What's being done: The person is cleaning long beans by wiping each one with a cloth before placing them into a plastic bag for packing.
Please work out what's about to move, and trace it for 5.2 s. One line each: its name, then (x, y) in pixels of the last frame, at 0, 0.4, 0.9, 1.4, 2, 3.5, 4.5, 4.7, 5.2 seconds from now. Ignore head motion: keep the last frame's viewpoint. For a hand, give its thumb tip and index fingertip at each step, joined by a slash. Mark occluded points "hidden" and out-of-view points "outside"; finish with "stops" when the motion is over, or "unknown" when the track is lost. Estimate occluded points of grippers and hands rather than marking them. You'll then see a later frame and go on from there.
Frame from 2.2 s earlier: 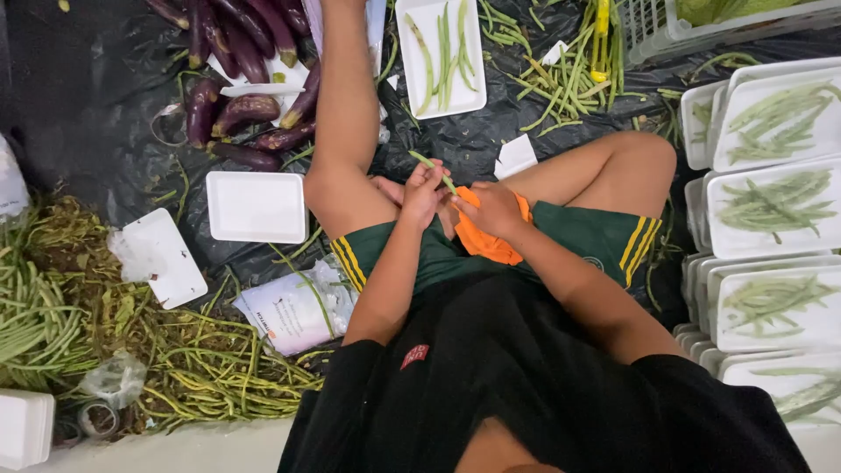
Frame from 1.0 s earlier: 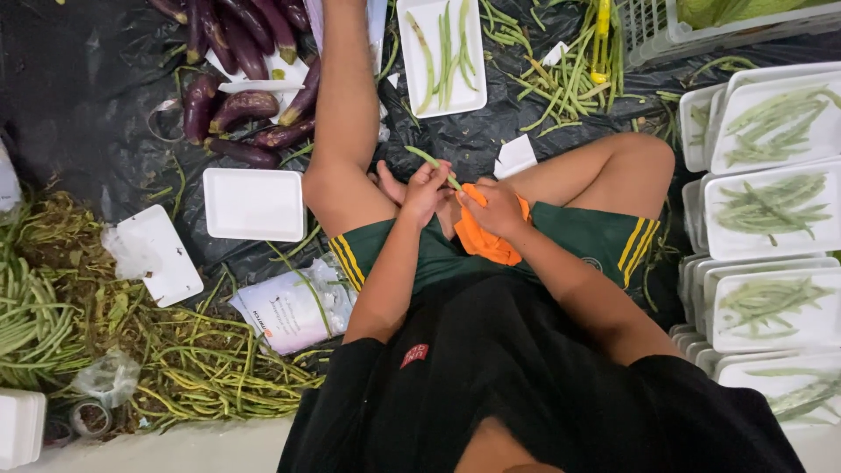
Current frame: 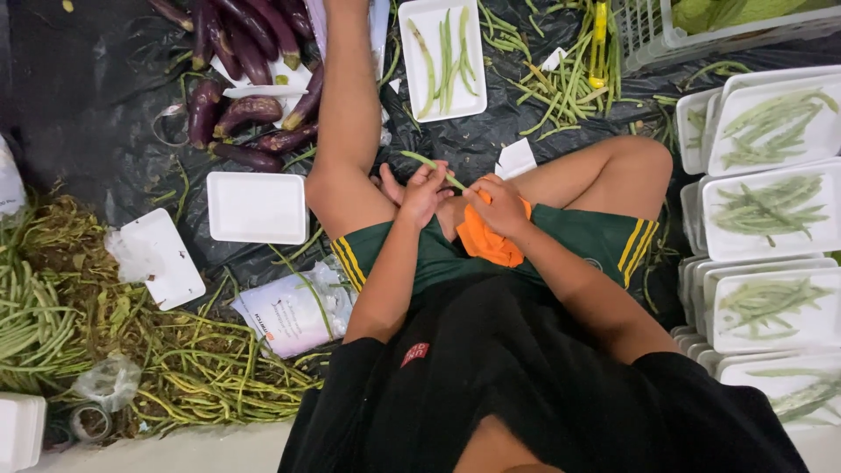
green long bean: (435, 167) (440, 169) (440, 166) (441, 166) (441, 167) (442, 179) (437, 180) (441, 184) (439, 192)
left hand: (442, 166)/(445, 163) (456, 177)/(455, 170) (455, 178)/(456, 170) (453, 175)/(453, 169) (456, 179)/(454, 173) (434, 160)/(445, 162) (414, 158)/(430, 163) stops
right hand: (467, 189)/(468, 197) (468, 190)/(469, 196) (466, 194)/(470, 204) (466, 195)/(469, 197) (467, 195)/(472, 200) (462, 210)/(463, 205) (468, 204)/(466, 199) (465, 207)/(466, 201) (466, 227)/(467, 224)

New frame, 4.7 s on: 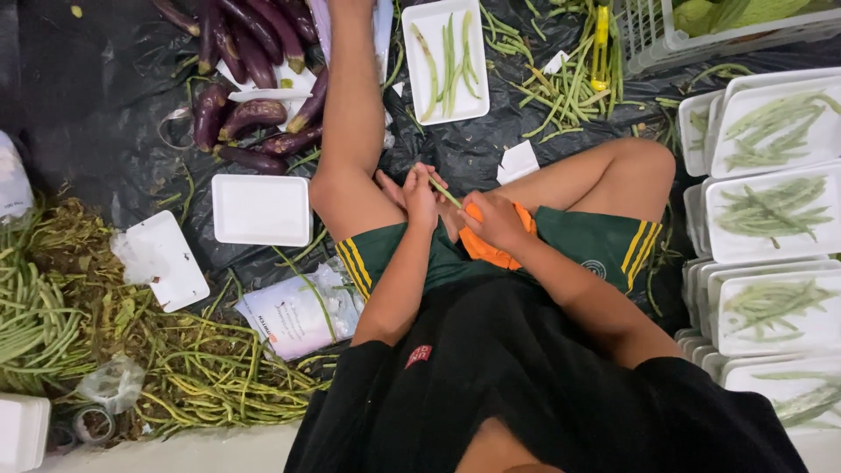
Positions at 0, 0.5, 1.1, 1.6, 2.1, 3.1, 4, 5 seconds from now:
orange cloth: (493, 239) (494, 243) (491, 199) (483, 199) (473, 194) (445, 217) (452, 224) (452, 224)
left hand: (417, 165)/(433, 171) (412, 163)/(427, 171) (412, 160)/(430, 167) (411, 159)/(430, 166) (428, 158)/(450, 166) (434, 159)/(458, 172) (443, 160)/(451, 165) (440, 158)/(447, 161)
right hand: (466, 212)/(467, 206) (467, 231)/(468, 229) (493, 190)/(502, 160) (496, 227)/(478, 194) (489, 202)/(498, 152) (443, 237)/(442, 199) (458, 193)/(445, 169) (449, 185)/(443, 163)

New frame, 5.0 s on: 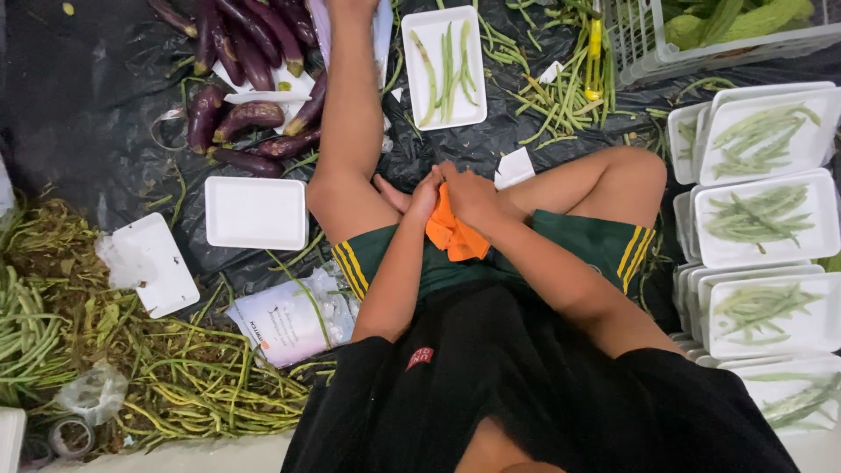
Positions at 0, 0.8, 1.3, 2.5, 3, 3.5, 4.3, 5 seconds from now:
left hand: (441, 162)/(447, 166) (437, 166)/(455, 177) (435, 167)/(455, 177) (466, 192)/(450, 187) stops
right hand: (451, 188)/(445, 166) (476, 205)/(481, 211) (466, 204)/(484, 210) (479, 194)/(483, 201) (482, 191)/(493, 206) (484, 192)/(483, 194) (479, 197)/(482, 193) (481, 199)/(484, 201)

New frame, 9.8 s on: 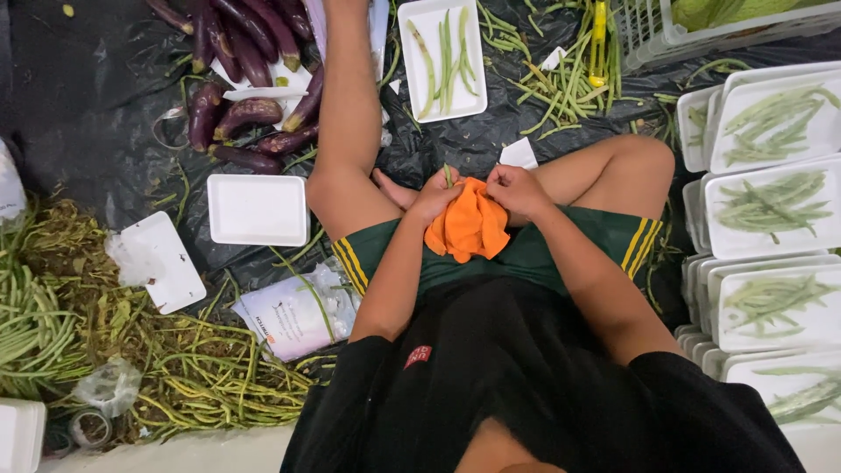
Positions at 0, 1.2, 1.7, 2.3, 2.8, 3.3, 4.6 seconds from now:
right hand: (487, 187)/(488, 188) (491, 185)/(491, 184) (489, 183)/(491, 182) (507, 166)/(507, 171) (507, 162)/(508, 164) (498, 171)/(498, 158) (480, 191)/(484, 189)

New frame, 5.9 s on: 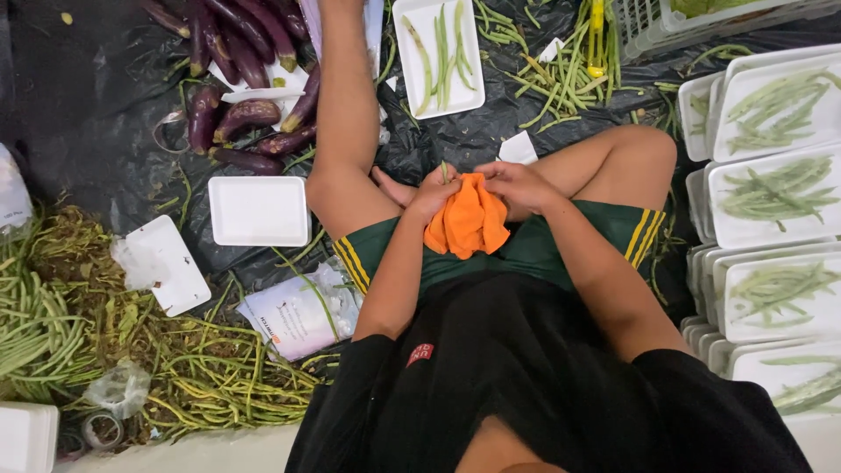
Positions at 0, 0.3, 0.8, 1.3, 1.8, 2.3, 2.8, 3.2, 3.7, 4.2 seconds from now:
green long bean: (444, 172) (445, 172) (446, 173) (445, 172) (444, 172) (451, 179) (443, 184) (439, 196) (434, 210) (438, 202)
orange cloth: (467, 215) (468, 217) (467, 217) (467, 217) (466, 218) (471, 225) (479, 220) (470, 223) (469, 238) (486, 215)
left hand: (460, 183)/(448, 180) (462, 185)/(450, 180) (460, 184)/(449, 180) (460, 184)/(449, 180) (461, 184)/(448, 180) (470, 191)/(455, 186) (468, 185)/(453, 191) (449, 181)/(465, 172) (394, 179)/(412, 156) (411, 167)/(437, 156)
right hand: (485, 184)/(476, 172) (481, 190)/(484, 185) (486, 178)/(484, 185) (481, 177)/(481, 190) (485, 179)/(485, 193) (494, 185)/(499, 201) (496, 207)/(504, 195) (475, 215)/(473, 204) (474, 229)/(462, 225) (511, 183)/(506, 164)

